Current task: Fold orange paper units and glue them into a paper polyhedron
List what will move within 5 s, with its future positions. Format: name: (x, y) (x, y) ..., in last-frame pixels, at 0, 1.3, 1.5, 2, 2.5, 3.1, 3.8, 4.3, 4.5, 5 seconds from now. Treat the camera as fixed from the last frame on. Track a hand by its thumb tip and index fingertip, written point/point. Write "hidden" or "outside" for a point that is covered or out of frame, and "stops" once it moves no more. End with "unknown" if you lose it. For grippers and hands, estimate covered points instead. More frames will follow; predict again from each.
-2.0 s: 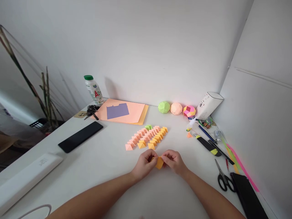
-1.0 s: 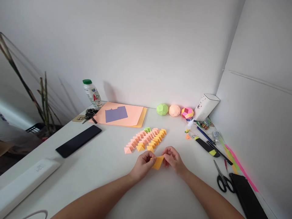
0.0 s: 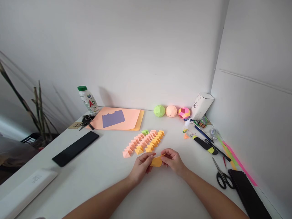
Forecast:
left hand: (154, 154)/(156, 156) (158, 165)/(159, 154) (158, 164)/(159, 153) (157, 162)/(153, 159) (159, 164)/(156, 159) (158, 165)/(159, 160) (157, 161)/(159, 156) (157, 162)/(161, 162) (158, 162)/(161, 164) (159, 163)/(160, 167)
right hand: (161, 157)/(161, 155) (160, 162)/(165, 165) (160, 161)/(164, 165) (159, 167)/(162, 165) (161, 161)/(163, 161) (159, 164)/(163, 164) (160, 159)/(163, 163) (161, 159)/(162, 157) (161, 159)/(161, 159) (161, 159)/(162, 160)

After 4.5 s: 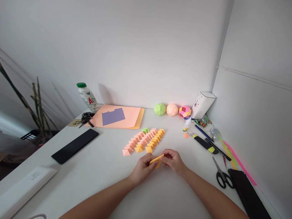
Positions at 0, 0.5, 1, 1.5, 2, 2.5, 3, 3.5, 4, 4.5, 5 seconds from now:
folded orange paper unit: (157, 160) (157, 160) (157, 161) (157, 162) (158, 161) (158, 162) (158, 164) (158, 165) (158, 165) (158, 166) (156, 164)
left hand: (158, 161)/(161, 163) (159, 161)/(160, 166) (159, 162)/(160, 167) (158, 162)/(159, 166) (158, 159)/(157, 163) (157, 159)/(158, 163) (157, 159)/(158, 164) (157, 160)/(159, 164) (156, 160)/(153, 165) (157, 160)/(154, 165) (155, 158)/(153, 162)
right hand: (161, 157)/(162, 158) (161, 158)/(162, 159) (161, 158)/(163, 159) (165, 152)/(163, 158) (160, 159)/(161, 160) (160, 159)/(158, 158) (160, 159)/(158, 160) (160, 159)/(158, 161) (159, 161)/(160, 162) (160, 160)/(161, 163) (160, 159)/(161, 160)

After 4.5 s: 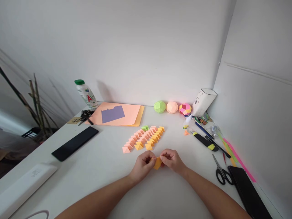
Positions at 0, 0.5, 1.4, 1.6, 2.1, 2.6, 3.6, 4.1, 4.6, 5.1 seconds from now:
folded orange paper unit: (158, 163) (156, 161) (158, 158) (157, 160) (158, 163) (157, 160) (157, 157) (157, 157) (157, 158) (158, 159)
left hand: (157, 158)/(154, 162) (155, 155)/(153, 160) (155, 154)/(153, 157) (155, 154)/(153, 160) (159, 161)/(158, 157) (154, 154)/(154, 153) (157, 159)/(160, 150) (158, 159)/(161, 154) (158, 158)/(160, 156) (157, 157)/(160, 158)

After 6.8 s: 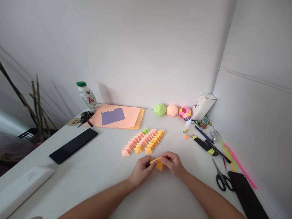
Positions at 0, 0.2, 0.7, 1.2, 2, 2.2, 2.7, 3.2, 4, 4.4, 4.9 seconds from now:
folded orange paper unit: (159, 164) (159, 163) (159, 165) (159, 166) (160, 165) (160, 167) (160, 167) (159, 170) (158, 162) stops
left hand: (157, 161)/(158, 165) (157, 160)/(157, 164) (157, 159)/(157, 160) (157, 160)/(157, 163) (153, 155)/(152, 160) (157, 161)/(156, 163) (154, 161)/(152, 164) (157, 164)/(154, 167) (153, 153)/(154, 158) (154, 154)/(155, 152) (155, 158)/(155, 155)
right hand: (161, 157)/(160, 161) (161, 157)/(161, 160) (160, 159)/(156, 160) (160, 160)/(157, 163) (160, 158)/(158, 161) (159, 160)/(157, 163) (159, 161)/(158, 164) (159, 165)/(159, 167) (161, 156)/(160, 158) (161, 156)/(160, 158) (161, 159)/(160, 157)

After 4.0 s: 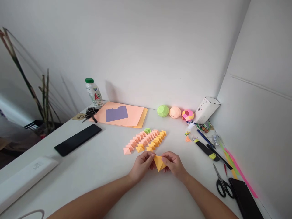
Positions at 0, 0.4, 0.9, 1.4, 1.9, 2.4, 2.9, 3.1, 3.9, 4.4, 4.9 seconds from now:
left hand: (155, 153)/(155, 158) (156, 155)/(156, 152) (157, 158)/(157, 155) (158, 162)/(159, 157) stops

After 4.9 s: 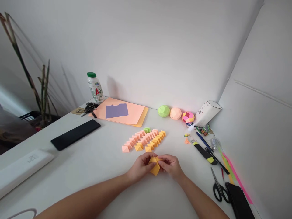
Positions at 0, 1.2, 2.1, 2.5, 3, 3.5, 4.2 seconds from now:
left hand: (158, 162)/(158, 158) (159, 162)/(159, 165) (157, 161)/(158, 165) (158, 162)/(158, 166) (159, 162)/(159, 167) (158, 161)/(159, 168) (158, 162)/(152, 171)
right hand: (160, 162)/(158, 159) (159, 164)/(157, 161) (159, 163)/(156, 163) (159, 163)/(157, 166) (159, 163)/(159, 167) (159, 163)/(158, 167) (162, 159)/(163, 163)

